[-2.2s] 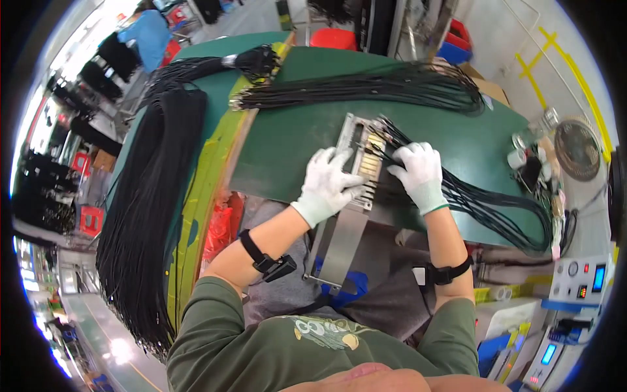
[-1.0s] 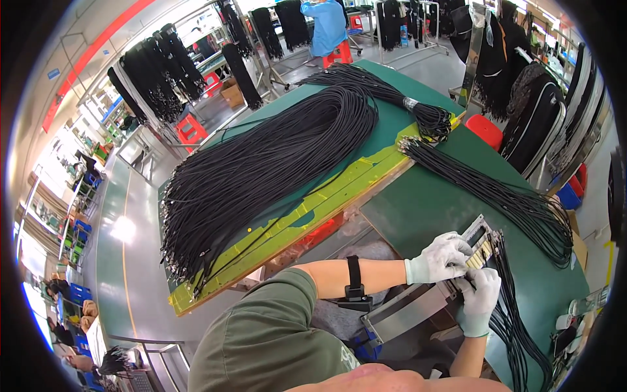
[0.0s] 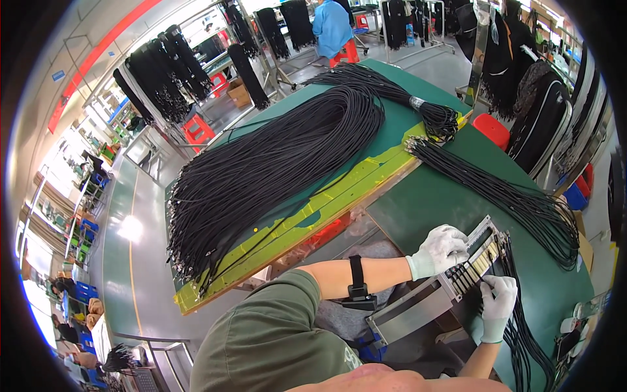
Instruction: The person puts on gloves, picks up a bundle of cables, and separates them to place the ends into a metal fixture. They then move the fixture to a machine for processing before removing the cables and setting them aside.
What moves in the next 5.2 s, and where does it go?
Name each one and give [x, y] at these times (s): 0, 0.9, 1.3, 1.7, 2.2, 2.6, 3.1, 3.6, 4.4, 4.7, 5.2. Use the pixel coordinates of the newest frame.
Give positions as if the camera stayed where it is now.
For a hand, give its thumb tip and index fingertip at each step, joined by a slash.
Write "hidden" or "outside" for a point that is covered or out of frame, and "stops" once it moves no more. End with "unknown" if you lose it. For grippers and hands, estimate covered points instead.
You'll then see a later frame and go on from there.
small bundle of black cables: [518, 331] [520, 334] [518, 345] [521, 333] [518, 332] [518, 343] [521, 338] [521, 335] [519, 344] [522, 340] [522, 339]
left hand: [463, 259]/[463, 251] [459, 248]/[463, 244] [464, 287]/[471, 275] [473, 269]/[472, 261] [474, 263]/[475, 257] [469, 254]/[469, 248] [459, 242]/[461, 238] [459, 243]/[461, 238] [465, 270]/[465, 262] [471, 257]/[468, 252] [470, 252]/[467, 246]
right hand: [485, 287]/[488, 282] [486, 283]/[488, 279] [490, 282]/[494, 281] [495, 281]/[499, 279] [478, 278]/[484, 275] [489, 286]/[493, 281] [487, 282]/[489, 281] [485, 280]/[488, 278] [502, 276]/[505, 276] [493, 281]/[497, 278] [490, 283]/[494, 280]

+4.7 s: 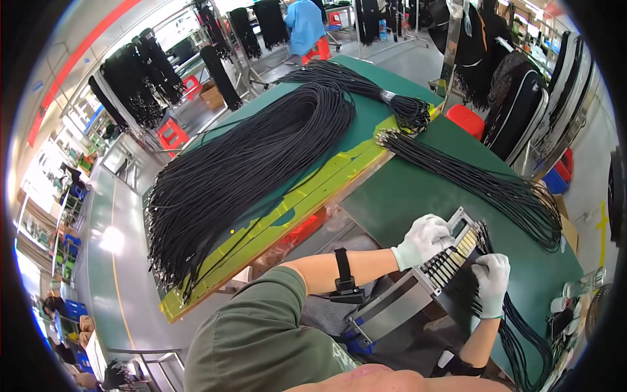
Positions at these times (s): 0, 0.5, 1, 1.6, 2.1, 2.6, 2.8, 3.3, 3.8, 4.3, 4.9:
left hand: [449, 244]/[446, 240] [448, 239]/[444, 234] [442, 237]/[441, 230] [443, 239]/[444, 233] [443, 266]/[452, 257] [445, 264]/[453, 255] [448, 257]/[453, 250] [453, 252]/[451, 245] [444, 235]/[444, 228] [440, 230]/[441, 225] [448, 261]/[454, 251]
right hand: [474, 266]/[478, 263] [472, 269]/[475, 265] [463, 264]/[467, 259] [463, 266]/[465, 261] [481, 258]/[486, 255] [480, 257]/[483, 255] [475, 256]/[480, 253] [454, 261]/[460, 256] [471, 263]/[473, 258] [467, 258]/[470, 256] [465, 258]/[469, 258]

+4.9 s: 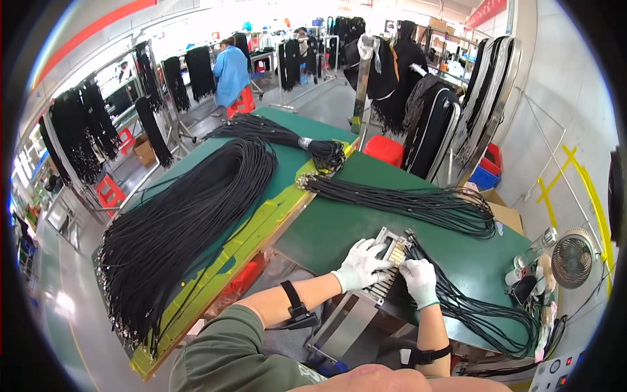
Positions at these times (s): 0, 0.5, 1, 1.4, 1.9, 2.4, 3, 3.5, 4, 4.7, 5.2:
left hand: [386, 275]/[389, 265] [383, 271]/[387, 265] [383, 266]/[384, 261] [380, 247]/[379, 244] [378, 248]/[370, 246] [377, 254]/[374, 252] [370, 243]/[370, 239] [368, 244]/[369, 241] [386, 271]/[391, 261] [385, 255]/[381, 251] [373, 245]/[372, 241]
right hand: [403, 268]/[406, 267] [411, 264]/[417, 259] [418, 260]/[420, 257] [428, 255]/[429, 251] [404, 263]/[404, 259] [390, 264]/[395, 260] [403, 266]/[405, 264] [406, 268]/[408, 265] [410, 265]/[413, 262] [389, 265]/[393, 259] [408, 262]/[410, 263]

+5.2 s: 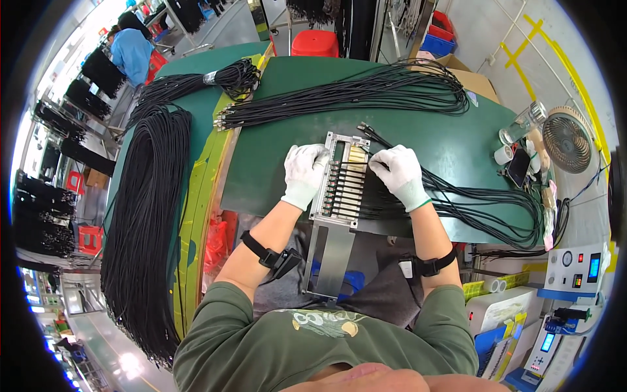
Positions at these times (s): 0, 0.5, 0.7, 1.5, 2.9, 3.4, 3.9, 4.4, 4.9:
left hand: [326, 157]/[323, 152] [322, 156]/[322, 150] [338, 163]/[338, 153] [343, 163]/[337, 159] [352, 173]/[352, 160] [341, 161]/[338, 151] [344, 156]/[341, 151] [344, 154]/[339, 154] [328, 146]/[326, 143]
right hand: [373, 164]/[376, 164] [373, 165]/[377, 165] [370, 167]/[374, 166] [353, 172]/[354, 164] [383, 150]/[388, 149] [384, 146]/[388, 145] [352, 168]/[354, 160] [362, 165]/[362, 158] [369, 156]/[372, 153]

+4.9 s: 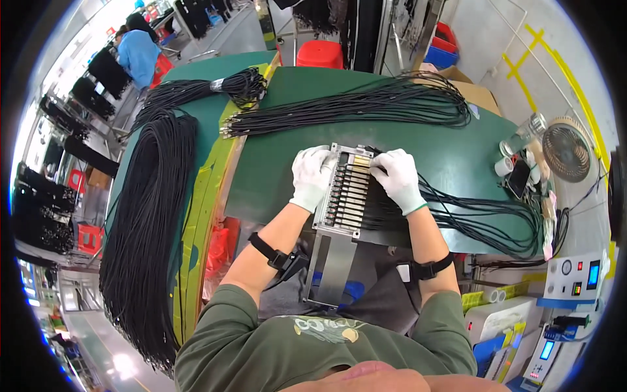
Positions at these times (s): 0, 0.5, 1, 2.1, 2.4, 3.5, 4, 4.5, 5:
right hand: [374, 169]/[377, 166] [372, 168]/[376, 165] [368, 172]/[372, 168] [370, 168]/[373, 163] [377, 165]/[380, 164] [385, 160]/[390, 158] [362, 168]/[365, 162] [376, 161]/[377, 157] [376, 158]/[376, 153]

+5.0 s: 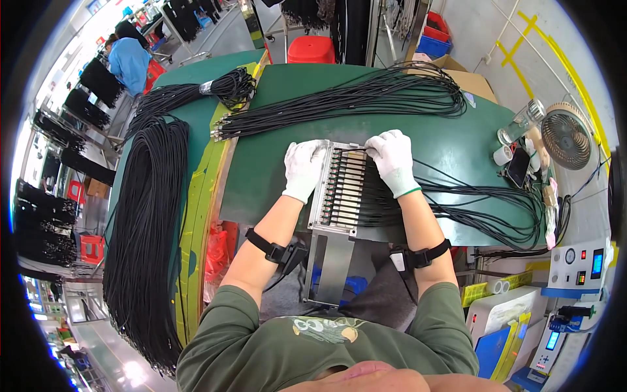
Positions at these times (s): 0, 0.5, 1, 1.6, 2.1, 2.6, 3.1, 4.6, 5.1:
metal fixture with hinged lid: [338, 197] [338, 197] [338, 197] [341, 182] [332, 179] [339, 184] stops
left hand: [322, 149]/[321, 144] [323, 150]/[323, 144] [320, 177]/[322, 163] [318, 174]/[321, 162] [306, 169]/[312, 158] [307, 172]/[310, 160] [307, 169]/[308, 156] [306, 168]/[308, 157] [316, 179]/[314, 168]
right hand: [369, 151]/[368, 146] [368, 158]/[361, 153] [355, 260]/[334, 252] [362, 182]/[366, 166] [339, 198]/[344, 181] [391, 254]/[395, 240] [389, 252]/[393, 245] [387, 252]/[392, 247] [385, 256]/[390, 250]

